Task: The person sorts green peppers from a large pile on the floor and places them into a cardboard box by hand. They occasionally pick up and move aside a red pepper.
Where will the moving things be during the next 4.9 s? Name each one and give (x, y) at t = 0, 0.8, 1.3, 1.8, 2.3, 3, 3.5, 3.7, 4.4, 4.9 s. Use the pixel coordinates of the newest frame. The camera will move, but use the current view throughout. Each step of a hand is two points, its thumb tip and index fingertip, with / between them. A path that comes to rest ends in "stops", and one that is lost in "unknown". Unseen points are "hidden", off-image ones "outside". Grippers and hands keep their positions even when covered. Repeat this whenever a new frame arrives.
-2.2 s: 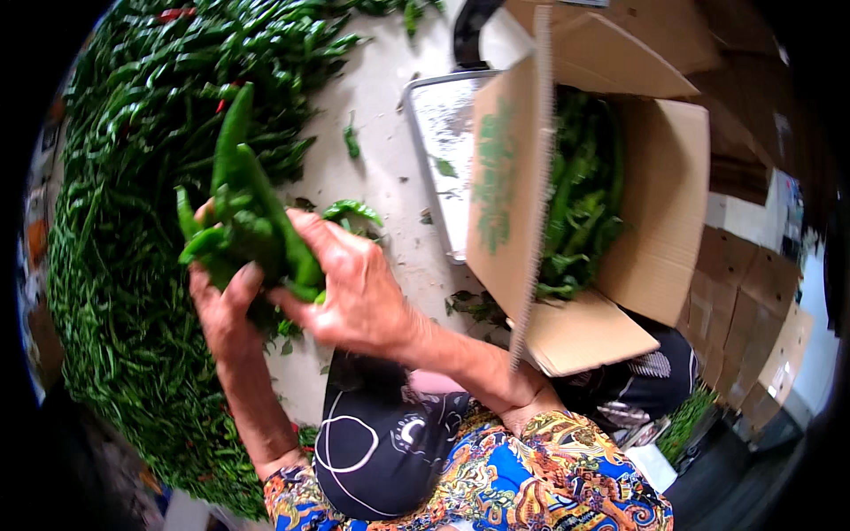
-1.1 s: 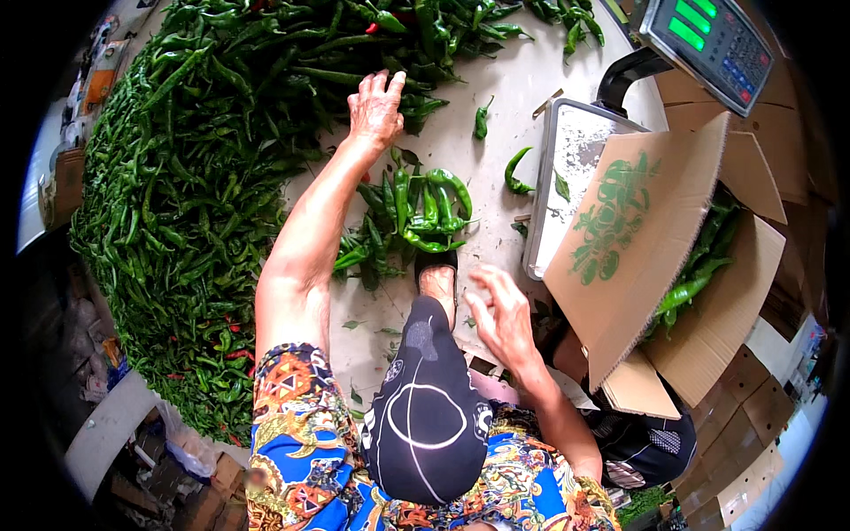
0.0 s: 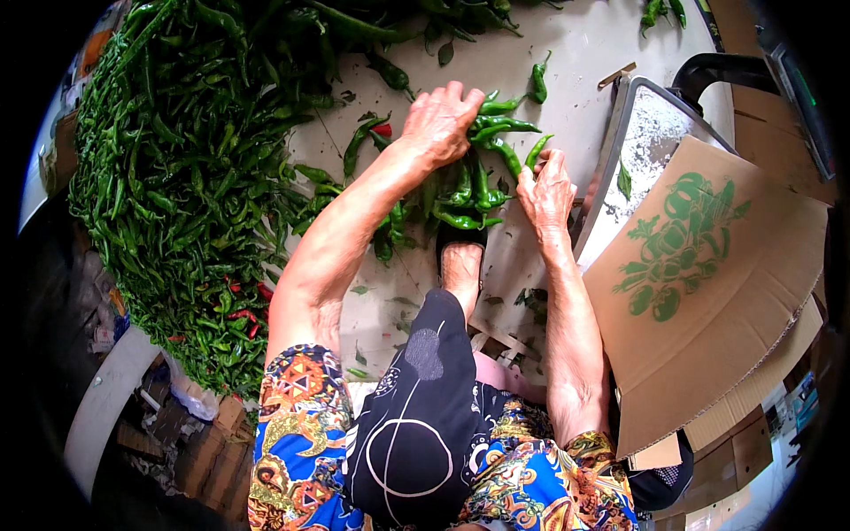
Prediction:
bunch of green peppers: (471, 166) (444, 178) (457, 175) (444, 190) (417, 201) (460, 221) (428, 223) (417, 234) (720, 366) (720, 366)
left hand: (459, 133)/(476, 95) (430, 196)/(421, 157) (452, 204)/(431, 161) (436, 228)/(428, 182) (408, 276)/(401, 203) (440, 299)/(440, 236) (415, 293)/(404, 226) (406, 327)/(361, 238) (681, 484)/(746, 396) (489, 192)/(489, 168)
right hand: (526, 170)/(543, 158) (470, 202)/(492, 190) (485, 186)/(490, 175) (457, 212)/(460, 183) (435, 255)/(437, 202) (496, 255)/(487, 205) (456, 264)/(450, 203) (453, 354)/(473, 247) (735, 431)/(761, 397) (603, 500)/(628, 484)

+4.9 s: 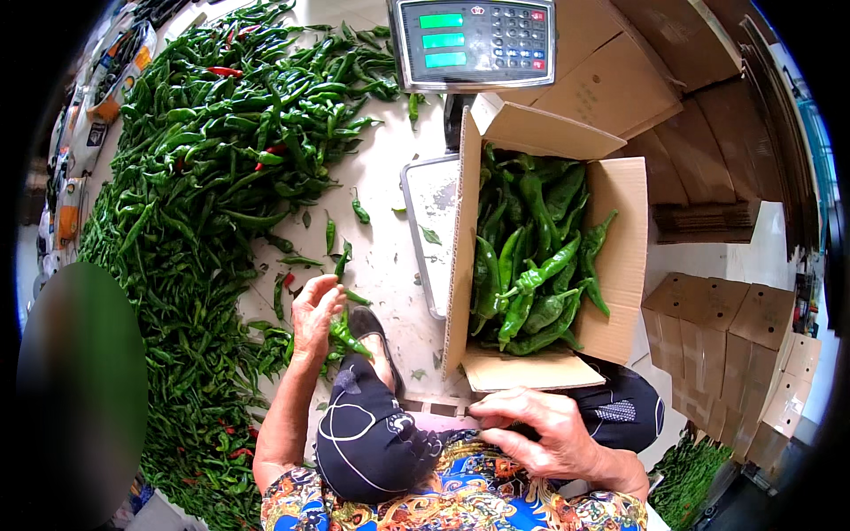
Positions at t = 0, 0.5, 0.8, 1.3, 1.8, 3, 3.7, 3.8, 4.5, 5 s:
open cardboard box: (542, 248) (542, 248) (542, 248) (542, 248) (542, 248) (542, 248) (549, 258) (559, 264) (518, 265) (530, 266)
small handful of green peppers: hidden hidden hidden (339, 233) (340, 223) (317, 177) hidden hidden hidden hidden
left hand: (336, 289)/(335, 277) (303, 297)/(303, 288) (296, 311)/(293, 302) (293, 291)/(286, 280) (335, 232)/(330, 220) (341, 153)/(335, 165) (470, 282)/(468, 278) (469, 280)/(467, 272) (435, 263)/(439, 253) (451, 262)/(449, 255)
right hand: (486, 438)/(477, 406) (460, 438)/(451, 412) (459, 432)/(454, 410) (462, 424)/(455, 400) (451, 419)/(442, 391) (510, 420)/(506, 387) (615, 290)/(611, 279) (618, 302)/(614, 290) (592, 311)/(600, 307) (602, 299)/(605, 294)

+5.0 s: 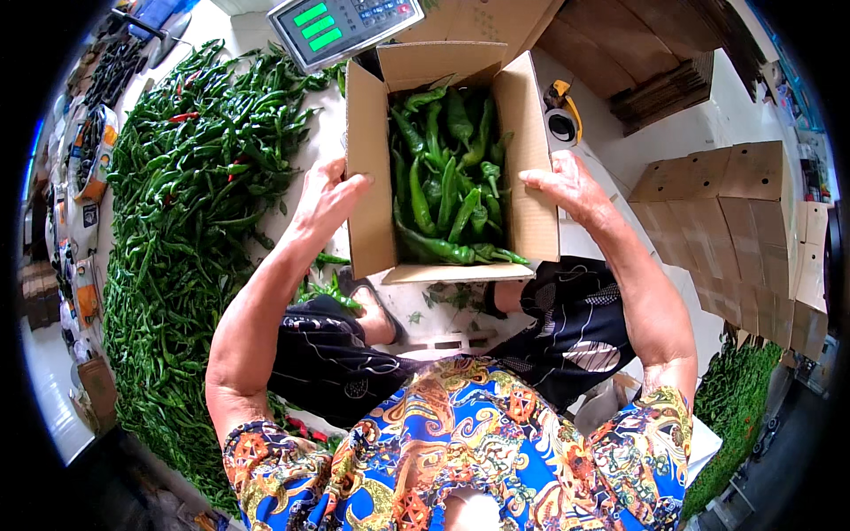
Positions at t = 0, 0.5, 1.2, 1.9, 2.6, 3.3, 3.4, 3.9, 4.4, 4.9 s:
open cardboard box: (448, 170) (441, 171) (431, 179) stops
broad tapered green pepper: hidden hidden (400, 224) (409, 217) (360, 198) (411, 187) stops
slender green pepper: (497, 254) (497, 254) (497, 254) (497, 254) (497, 254) (507, 270) (501, 269) (490, 270) (487, 204) (500, 218)
left hand: (366, 182)/(370, 181) (355, 183)/(360, 186) (360, 196)/(361, 187) (391, 213)/(402, 185) (343, 190)/(355, 176) (481, 272)/(481, 267) (485, 275)/(487, 269) (475, 276)/(491, 273) (481, 180)/(489, 167) (446, 268)/(459, 257)
right hand: (525, 175)/(539, 175) (519, 169)/(539, 178) (510, 178)/(534, 184) (510, 201)/(499, 173) (497, 216)/(475, 189) (502, 206)/(505, 197) (509, 202)/(507, 193) (513, 209)/(508, 191) (506, 206)/(499, 192) (494, 201)/(508, 187)

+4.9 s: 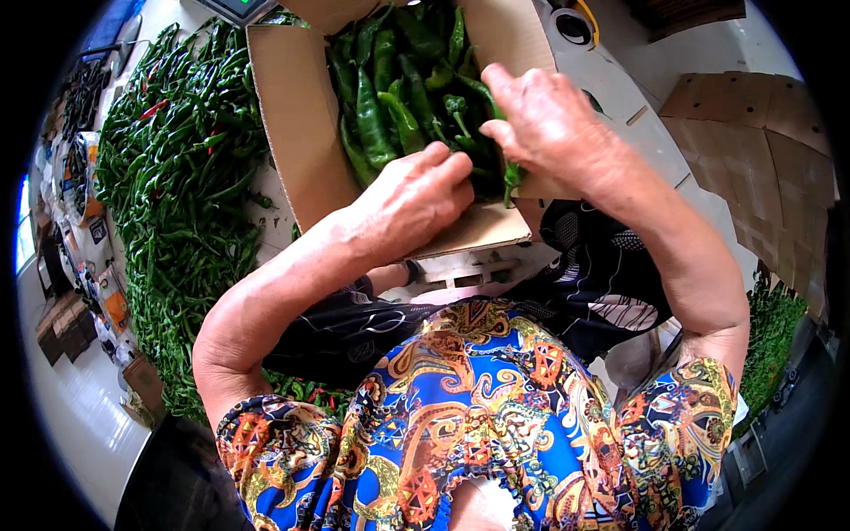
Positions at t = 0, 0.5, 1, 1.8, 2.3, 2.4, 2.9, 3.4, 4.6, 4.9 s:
curved green pepper: hidden (431, 157) (429, 150) (426, 158) (428, 157) (428, 160) (414, 151) hidden hidden hidden
left hand: (441, 206)/(456, 191) (421, 174)/(427, 145) (401, 202)/(420, 186) (401, 207)/(395, 200) (410, 164)/(421, 142) (416, 156)/(433, 127) (382, 171)/(388, 144) (457, 160)/(452, 137) (345, 104)/(350, 90) (355, 115)/(363, 83)
right hand: (492, 118)/(508, 98) (496, 150)/(496, 123) (490, 140)/(468, 117) (479, 148)/(454, 131) (482, 152)/(467, 143) (482, 146)/(464, 126) (488, 122)/(467, 99) (490, 119)/(478, 101) (497, 141)/(479, 124) (508, 113)/(480, 87)

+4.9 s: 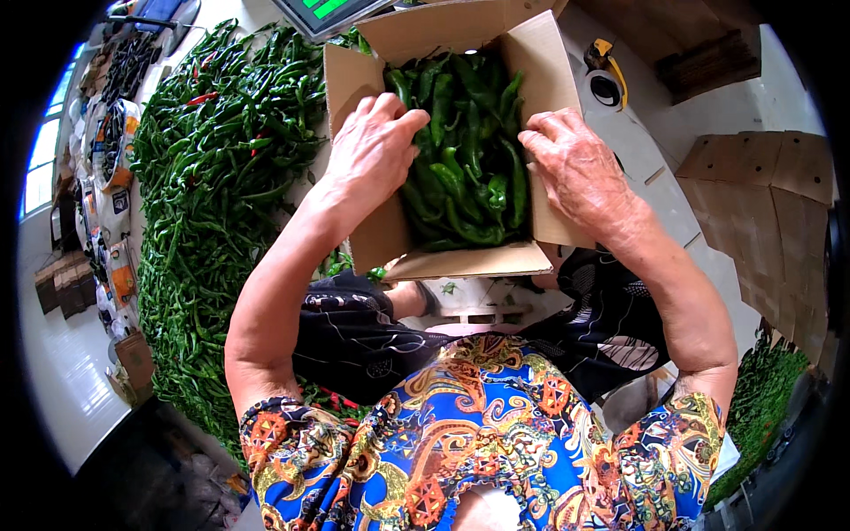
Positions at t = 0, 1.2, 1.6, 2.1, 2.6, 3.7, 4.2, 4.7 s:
bright green pepper: hidden (509, 91) (543, 99) (521, 124) (515, 142) (512, 112) hidden hidden
thin green pepper: hidden hidden hidden hidden hidden hidden (466, 125) (425, 126)
left hand: (412, 150)/(423, 122) (495, 114)/(501, 99) (449, 94)/(481, 77) (453, 66)/(454, 52) (503, 91)/(501, 70) (467, 104)/(466, 96) (472, 146)/(452, 133) (431, 107)/(416, 105)
right hand: (545, 168)/(525, 143) (517, 142)/(517, 109) (546, 122)/(540, 91) (550, 177)/(533, 142) (549, 208)/(526, 162) (536, 167)/(516, 126) (510, 134)/(504, 120) (494, 193)/(481, 174)

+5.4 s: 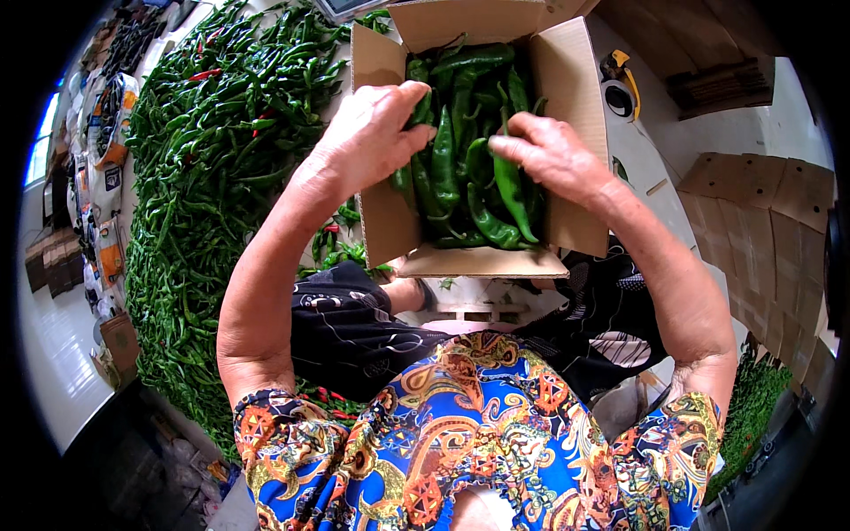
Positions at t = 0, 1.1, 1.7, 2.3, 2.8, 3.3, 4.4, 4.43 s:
open cardboard box: (475, 143) (482, 153) (493, 144) (494, 150) (496, 140) (496, 140) (479, 117) (478, 116)
left hand: (430, 129)/(428, 90) (395, 171)/(398, 174) (405, 144)/(402, 152) (406, 157)/(397, 161) (534, 126)/(518, 76) (512, 129)/(501, 69) (407, 159)/(406, 151) (406, 159)/(406, 151)
right hand: (495, 150)/(511, 142) (575, 146)/(592, 162) (573, 132)/(597, 145) (582, 146)/(596, 157) (530, 189)/(556, 161) (550, 210)/(557, 192) (602, 180)/(607, 183) (601, 180)/(606, 183)

